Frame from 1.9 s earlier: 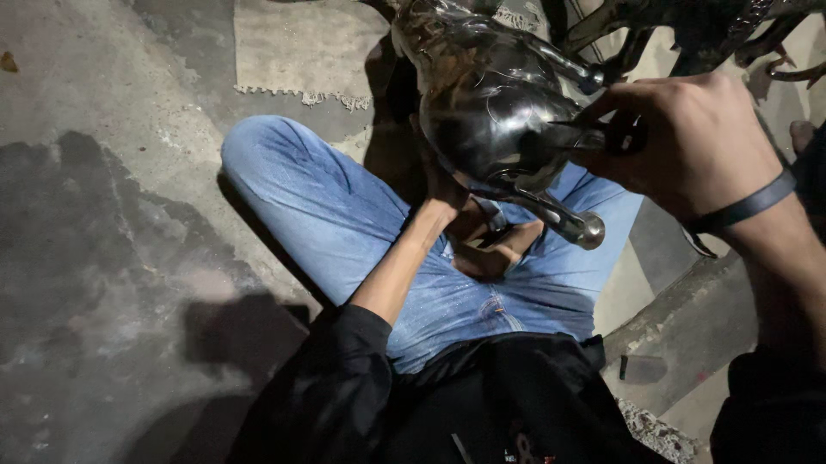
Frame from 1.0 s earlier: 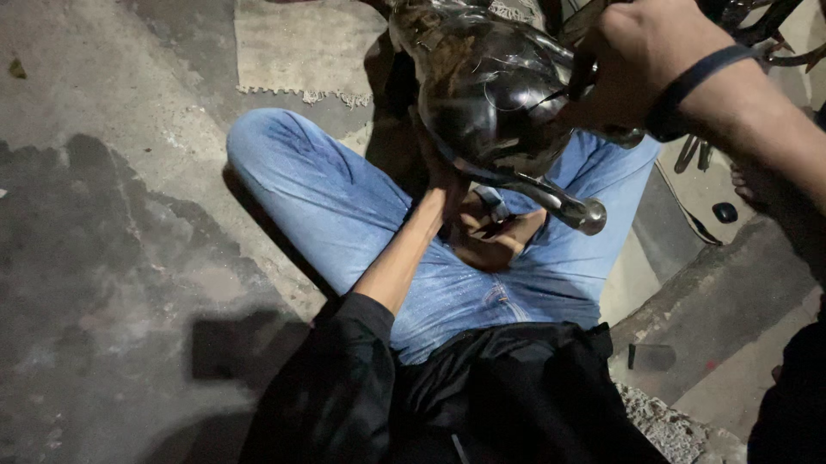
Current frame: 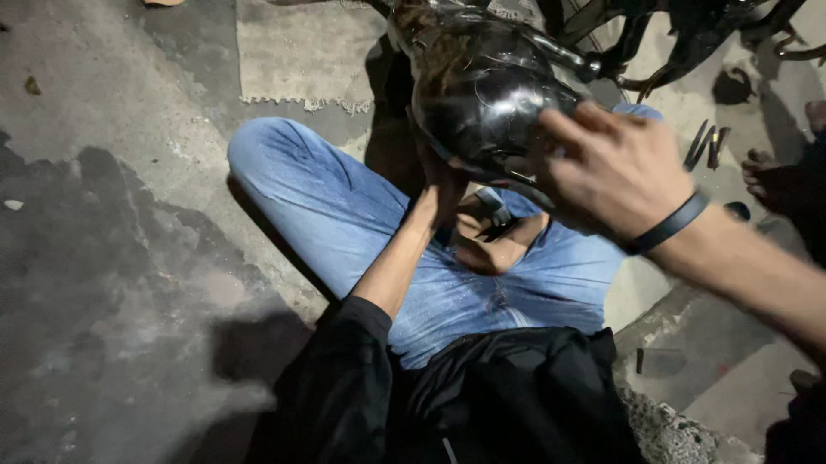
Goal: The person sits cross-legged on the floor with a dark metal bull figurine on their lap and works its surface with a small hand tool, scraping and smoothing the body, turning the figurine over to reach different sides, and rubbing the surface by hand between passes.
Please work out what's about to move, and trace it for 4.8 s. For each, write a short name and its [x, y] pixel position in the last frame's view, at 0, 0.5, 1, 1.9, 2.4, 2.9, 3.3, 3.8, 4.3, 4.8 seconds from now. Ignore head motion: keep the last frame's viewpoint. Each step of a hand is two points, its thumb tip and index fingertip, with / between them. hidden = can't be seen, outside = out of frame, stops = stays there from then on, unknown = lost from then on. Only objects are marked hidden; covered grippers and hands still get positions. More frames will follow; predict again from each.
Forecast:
dark metal elephant figurine with brass tusks: [484, 84] [478, 93] [472, 95] [473, 102] [476, 97] [469, 90] [497, 56] [498, 61] [476, 68] [466, 61]
metal divider compass: hidden hidden [562, 110] hidden hidden [662, 116] [663, 108] [667, 105] [647, 87] [547, 97]
left hand: [411, 115]/[449, 89] [413, 124]/[451, 105] [416, 133]/[454, 120] [417, 134]/[455, 120] [420, 132]/[451, 111] [396, 141]/[421, 119] [568, 143]/[574, 92] outside [392, 8]/outside [402, 39]/[394, 13]
right hand: [567, 176]/[555, 153] [553, 167]/[552, 126] [566, 114]/[535, 77] [550, 113]/[544, 92] [573, 110]/[577, 95] [636, 130]/[660, 99] [646, 109]/[656, 84] [633, 98]/[655, 85] [614, 105]/[658, 74] [538, 111]/[556, 72]

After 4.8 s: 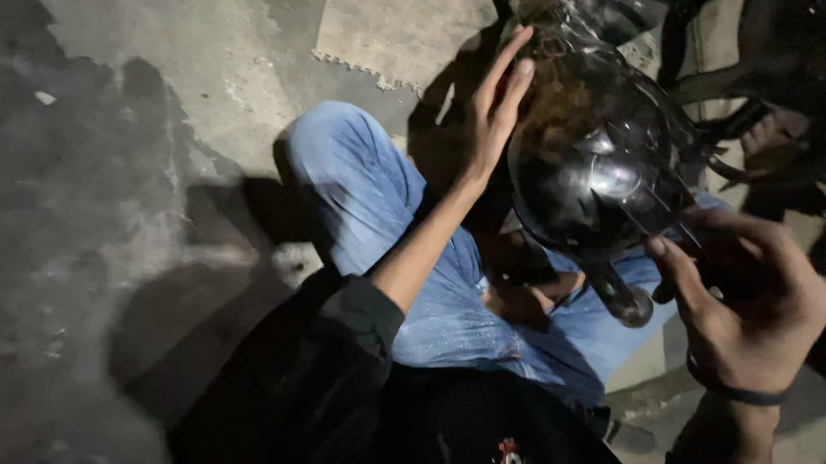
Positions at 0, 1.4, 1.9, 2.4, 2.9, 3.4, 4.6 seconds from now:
dark metal elephant figurine with brass tusks: [591, 135] [579, 184] [575, 195] [577, 201] [567, 197] [608, 193] [587, 195]
metal divider compass: [678, 232] [609, 238] [602, 198] [625, 204] hidden hidden hidden
left hand: [522, 71]/[522, 34] [588, 244]/[505, 153] [560, 295]/[518, 165] [558, 296]/[521, 172] [565, 285]/[514, 159] [555, 284]/[507, 163] [561, 283]/[517, 160]
right hand: [661, 241]/[700, 211] [611, 267]/[625, 233] [627, 184]/[629, 153] [653, 209]/[641, 173] [659, 222]/[660, 195] [505, 196]/[530, 161] [610, 268]/[628, 235]

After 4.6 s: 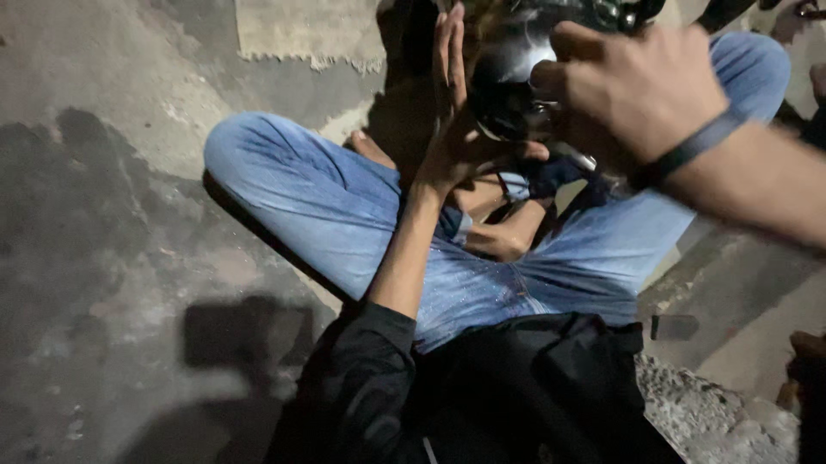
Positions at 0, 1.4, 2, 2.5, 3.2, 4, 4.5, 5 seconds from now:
dark metal elephant figurine with brass tusks: [529, 45] [557, 4] [510, 37] [501, 50] [510, 34] [557, 87] [527, 94] [524, 97]
metal divider compass: hidden [751, 72] outside [693, 21] [620, 75] [653, 17] [568, 36] [644, 22]
left hand: [540, 154]/[452, 34] [545, 19]/outside outside outside outside [371, 38]/[378, 36] [391, 67]/[385, 56] [380, 74]/[355, 82]
right hand: [577, 112]/[581, 71] [734, 59]/[754, 52] outside [666, 25]/[664, 13] [614, 103]/[620, 50] [664, 21]/outside [581, 44]/[564, 19] [640, 31]/outside

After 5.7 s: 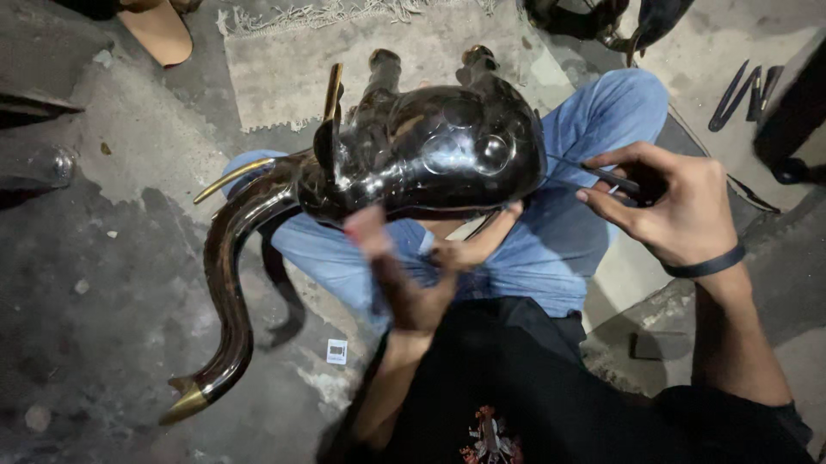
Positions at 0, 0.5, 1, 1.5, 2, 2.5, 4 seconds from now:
metal divider compass: [607, 180] [597, 182] [579, 166] [563, 159] [563, 157] [561, 157] [559, 150]
left hand: [460, 240]/[378, 227] [491, 211]/[450, 165] [360, 208]/[330, 181] [349, 75]/[338, 45] [352, 74]/[344, 51] [351, 75]/[346, 53] [357, 71]/[349, 51]
right hand: [583, 194]/[594, 162] [566, 202]/[575, 166] [566, 187]/[564, 150] [564, 180]/[552, 137] [568, 176]/[553, 135] [572, 172]/[556, 131] [566, 170]/[548, 121]

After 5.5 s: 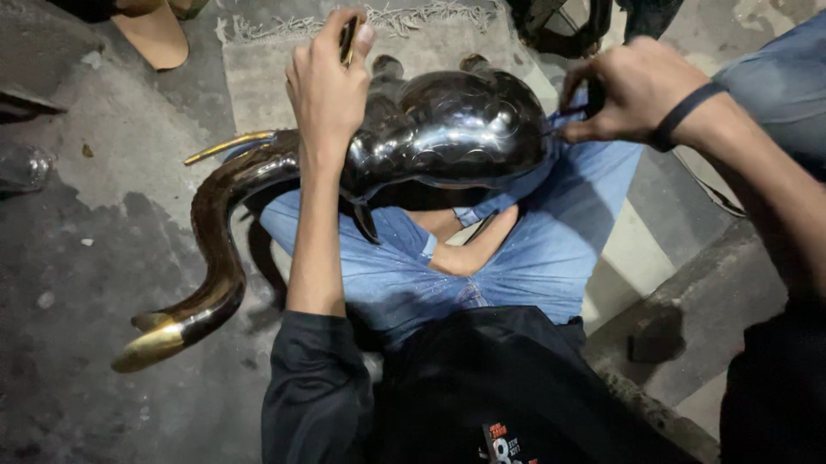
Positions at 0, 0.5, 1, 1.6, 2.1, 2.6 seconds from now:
metal divider compass: [574, 113] [532, 120] [532, 125] hidden hidden hidden
left hand: [369, 24]/[357, 11] [369, 30]/[352, 17] [366, 32]/[350, 35] [360, 44]/[344, 40] [359, 42]/[339, 43] [369, 35]/[347, 37]
right hand: [566, 133]/[572, 96] [547, 119]/[552, 90] [547, 125]/[551, 100] [544, 136]/[545, 125] [550, 176]/[539, 148] [538, 169]/[563, 162]

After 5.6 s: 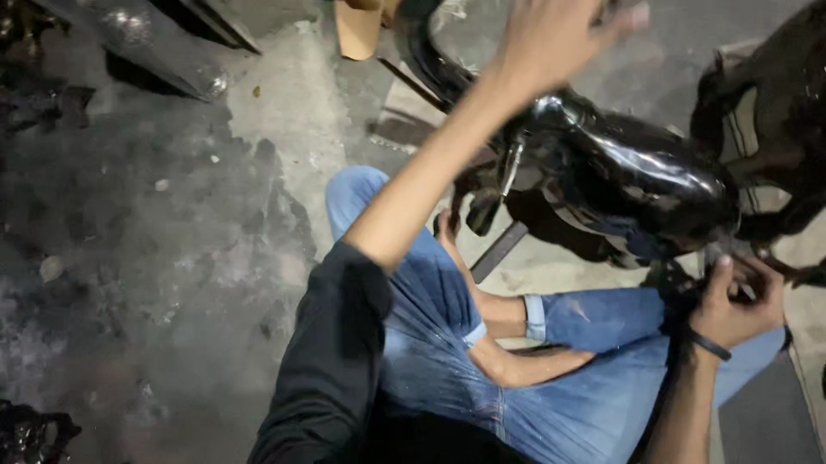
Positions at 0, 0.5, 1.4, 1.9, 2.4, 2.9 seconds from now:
metal divider compass: [738, 273] [743, 282] outside outside outside outside
left hand: [633, 38]/[585, 33] [678, 164]/[629, 106] [795, 278]/[784, 259] outside outside outside
right hand: [731, 267]/[741, 265] [726, 273]/[737, 270] outside outside outside outside

